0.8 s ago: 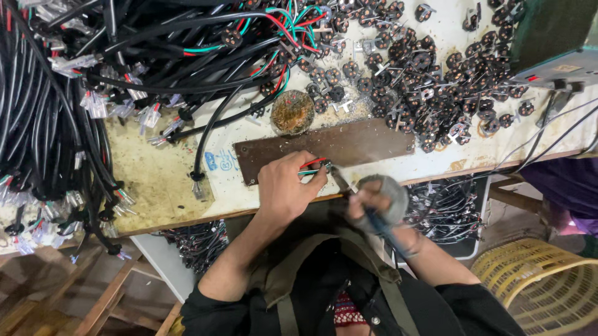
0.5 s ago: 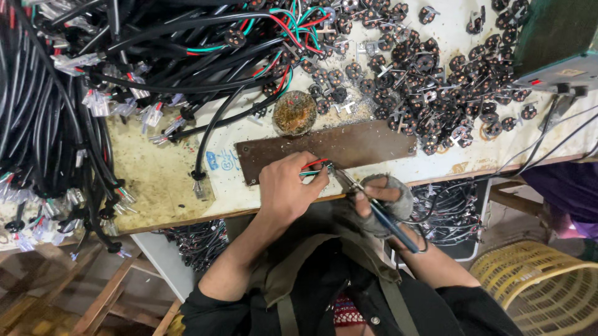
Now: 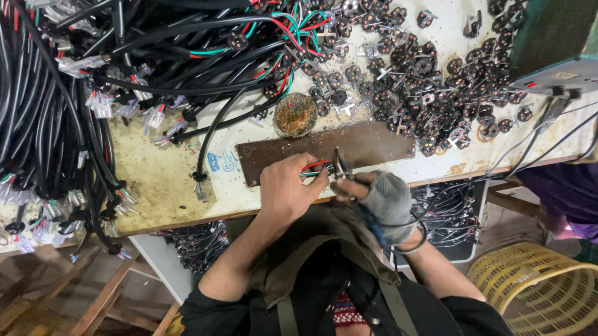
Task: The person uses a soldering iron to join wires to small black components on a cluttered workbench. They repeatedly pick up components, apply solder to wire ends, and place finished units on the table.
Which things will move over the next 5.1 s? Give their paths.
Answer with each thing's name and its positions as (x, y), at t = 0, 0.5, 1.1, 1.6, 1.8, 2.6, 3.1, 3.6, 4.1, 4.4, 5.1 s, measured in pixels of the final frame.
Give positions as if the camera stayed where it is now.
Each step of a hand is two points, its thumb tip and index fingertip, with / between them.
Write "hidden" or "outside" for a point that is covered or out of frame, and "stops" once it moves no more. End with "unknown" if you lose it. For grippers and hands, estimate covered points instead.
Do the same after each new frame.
blue-handled soldering iron: (361, 203) (348, 182) (371, 178) (370, 178) (371, 178) (354, 183) (358, 185) (361, 189) (367, 208) (363, 213) (375, 204)
cable with red and green wires and black connector: (313, 170) (314, 169) (317, 171) (318, 173) (286, 153) (317, 169) stops
left hand: (326, 171)/(317, 168) (324, 172)/(318, 162) (318, 172)/(316, 163) (313, 173)/(314, 168) (288, 148)/(286, 147) (315, 176)/(322, 177) (316, 175)/(310, 174) (319, 170)/(309, 172) stops
right hand: (340, 198)/(344, 184) (323, 165)/(345, 163) (334, 168)/(364, 157) (332, 172)/(363, 155) (332, 173)/(363, 157) (325, 178)/(346, 163) (329, 173)/(348, 161) (338, 178)/(365, 156) (346, 193)/(355, 187) (343, 197)/(349, 192) (354, 185)/(362, 180)

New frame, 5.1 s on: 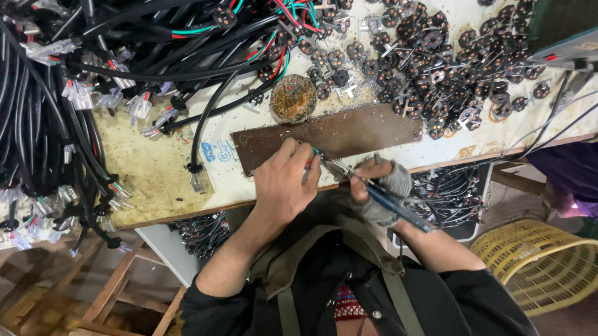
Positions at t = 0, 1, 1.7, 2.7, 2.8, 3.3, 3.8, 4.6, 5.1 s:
blue-handled soldering iron: (376, 193) (370, 198) (360, 185) (413, 31) (414, 26) (433, 67) (377, 169) (398, 137) (370, 163)
small round black component: hidden hidden hidden hidden hidden hidden (361, 149) (360, 135) hidden
right hand: (353, 174)/(362, 168) (348, 185)/(356, 179) (343, 175)/(368, 158) outside outside (409, 38)/(436, 27) (385, 139)/(373, 141) (371, 123)/(384, 104) (349, 143)/(368, 128)

